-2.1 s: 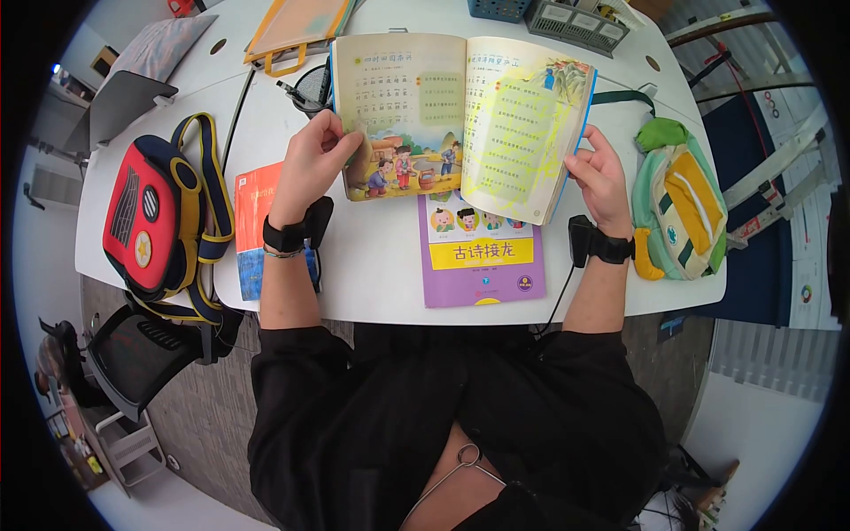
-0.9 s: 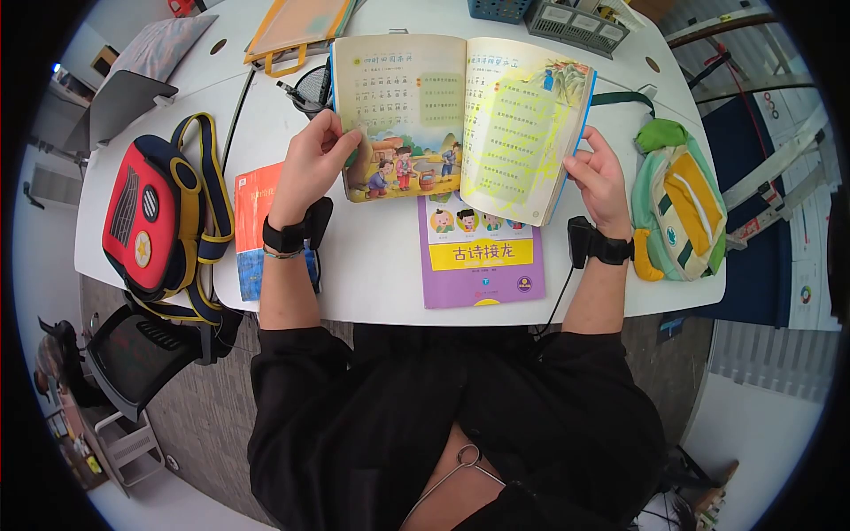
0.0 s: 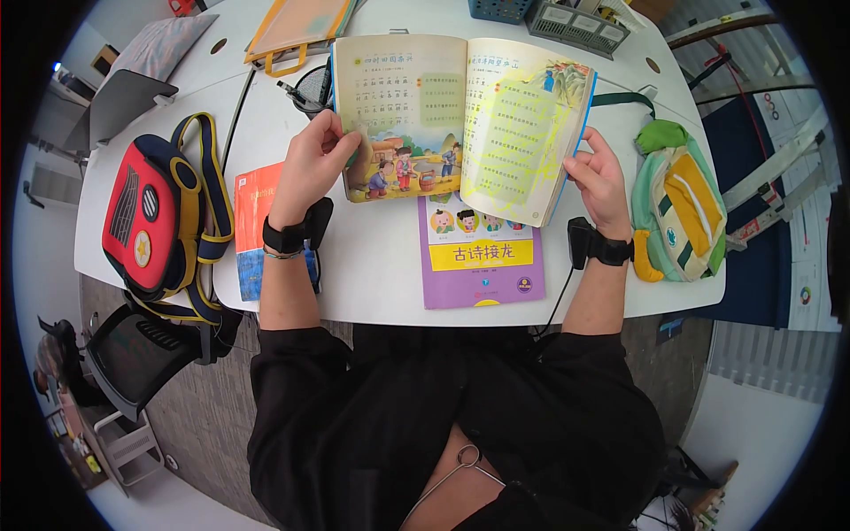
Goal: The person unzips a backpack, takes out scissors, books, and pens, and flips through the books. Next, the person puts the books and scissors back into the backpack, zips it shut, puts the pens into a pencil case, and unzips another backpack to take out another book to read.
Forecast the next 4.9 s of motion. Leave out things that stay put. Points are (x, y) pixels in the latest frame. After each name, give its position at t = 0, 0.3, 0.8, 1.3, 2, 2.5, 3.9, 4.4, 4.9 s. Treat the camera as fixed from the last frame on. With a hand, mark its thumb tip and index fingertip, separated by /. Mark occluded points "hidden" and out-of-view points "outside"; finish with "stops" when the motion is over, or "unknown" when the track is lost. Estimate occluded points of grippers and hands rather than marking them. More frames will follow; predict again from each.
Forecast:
left hand: (356, 135)/(341, 143) (355, 135)/(340, 143) (368, 148)/(351, 152) (369, 148)/(355, 150) (355, 141)/(341, 146) stops
right hand: (569, 159)/(565, 134) (569, 158)/(566, 135) (581, 152)/(585, 134) (580, 151)/(585, 132) (580, 146)/(583, 129) (580, 146)/(581, 130) (585, 143)/(588, 126) stops

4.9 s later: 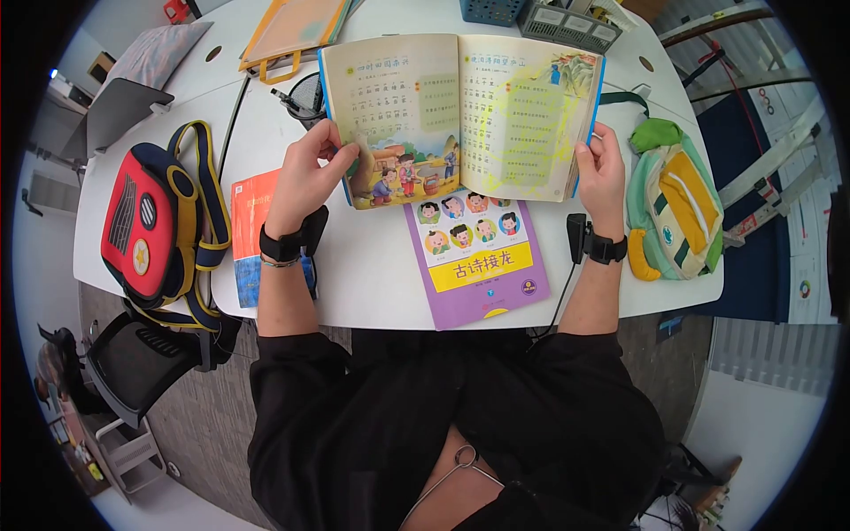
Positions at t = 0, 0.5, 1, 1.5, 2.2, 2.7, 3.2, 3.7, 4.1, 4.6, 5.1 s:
left hand: (353, 147)/(345, 151) (355, 147)/(343, 151) (354, 149)/(333, 152) (351, 158)/(366, 131) (363, 162)/(378, 127) (357, 157)/(371, 124) (352, 157)/(363, 130) stops

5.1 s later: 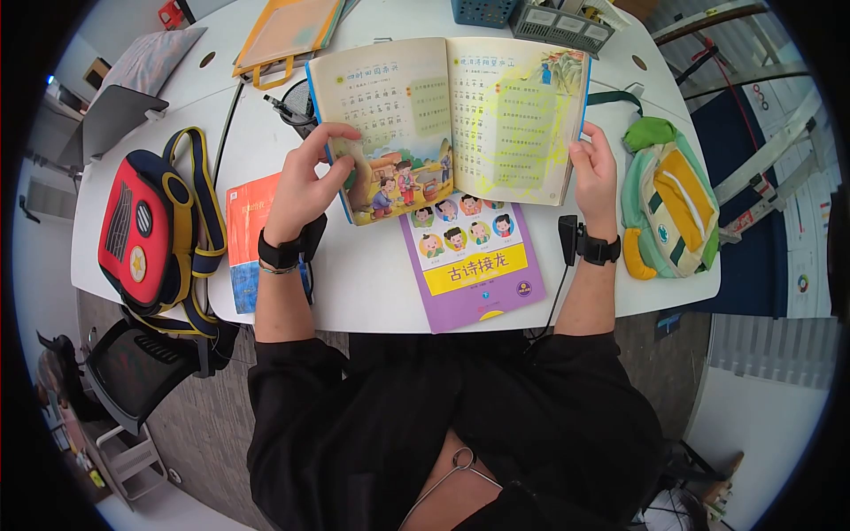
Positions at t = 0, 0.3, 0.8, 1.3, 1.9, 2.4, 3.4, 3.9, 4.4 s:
right hand: (574, 142)/(569, 125) (573, 142)/(569, 125) (573, 143)/(570, 126) (573, 142)/(569, 125) (574, 141)/(568, 125) (574, 141)/(569, 124) (561, 146)/(557, 129) (548, 147)/(545, 127) (550, 146)/(547, 127)

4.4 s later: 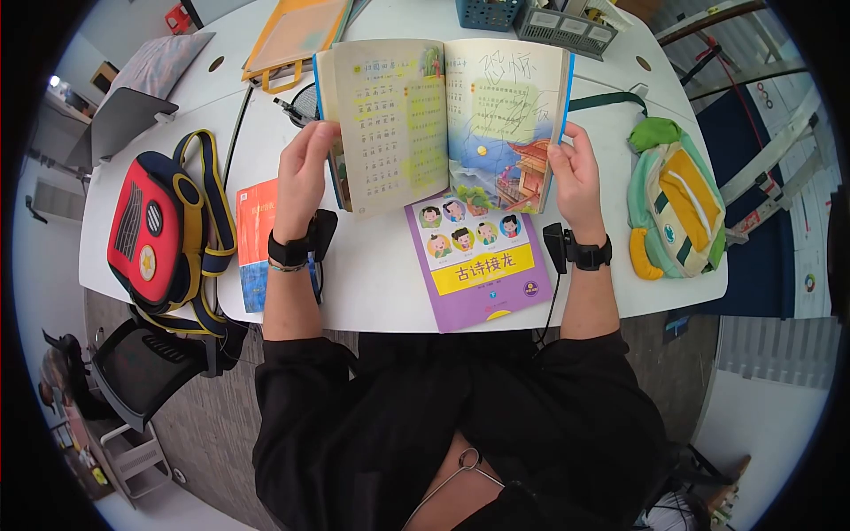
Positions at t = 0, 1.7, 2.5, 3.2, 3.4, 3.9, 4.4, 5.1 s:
left hand: (332, 128)/(343, 132) (333, 130)/(325, 130) (331, 133)/(326, 127) (331, 135)/(327, 129) (333, 138)/(330, 132) stops

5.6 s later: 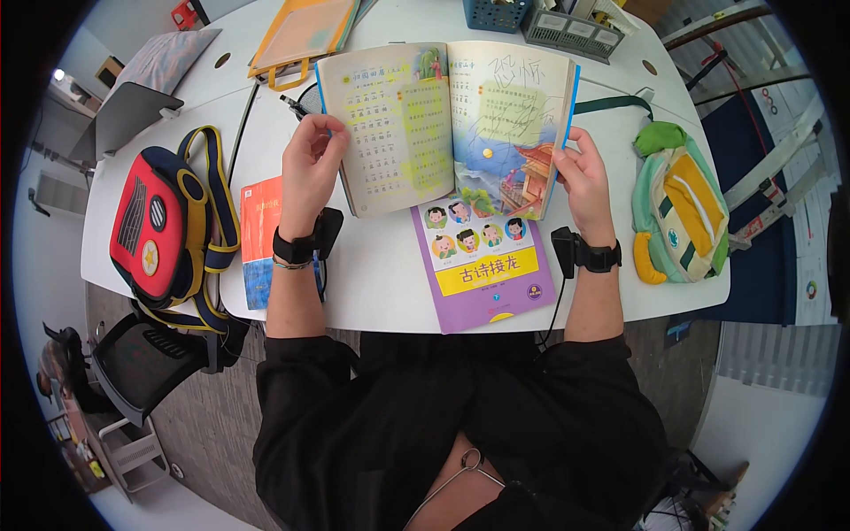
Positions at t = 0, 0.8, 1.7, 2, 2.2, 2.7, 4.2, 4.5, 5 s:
left hand: (344, 135)/(341, 130) (341, 135)/(340, 130) (341, 127)/(341, 131) (341, 127)/(340, 130) (340, 127)/(340, 131) (338, 130)/(330, 123) (337, 131)/(332, 124) (337, 131)/(333, 123) (321, 121)/(335, 124)

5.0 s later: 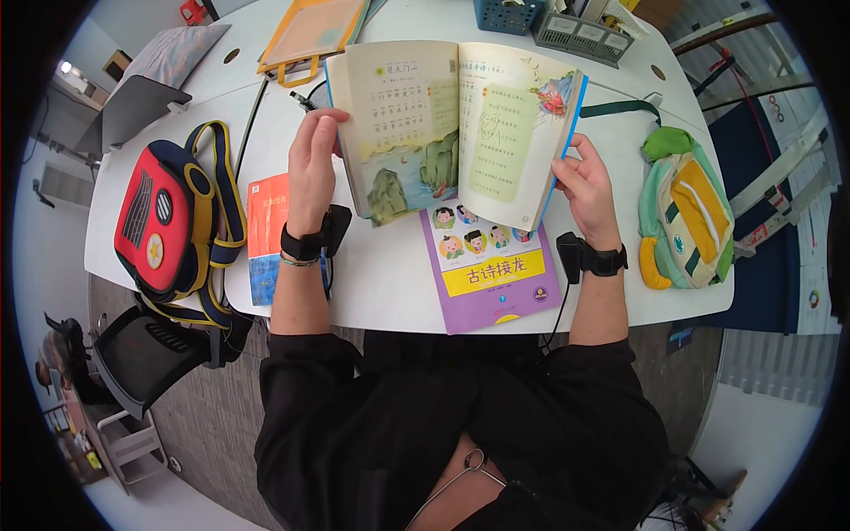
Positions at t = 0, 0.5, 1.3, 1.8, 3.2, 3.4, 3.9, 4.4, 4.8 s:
illustrated poetry book with blue cover: (458, 131) (515, 143) (481, 133) (469, 127) (449, 127) stops
left hand: (332, 118)/(345, 121) (485, 194)/(494, 165) (413, 156)/(422, 138) (373, 132)/(388, 128) (331, 118)/(358, 127) (335, 118)/(358, 129) (331, 117)/(351, 118) (355, 130)/(335, 103) (353, 134)/(332, 91)
right hand: (556, 159)/(555, 144) (584, 154)/(583, 136) (582, 151)/(577, 133) (575, 151)/(571, 134) (543, 159)/(542, 140) stops

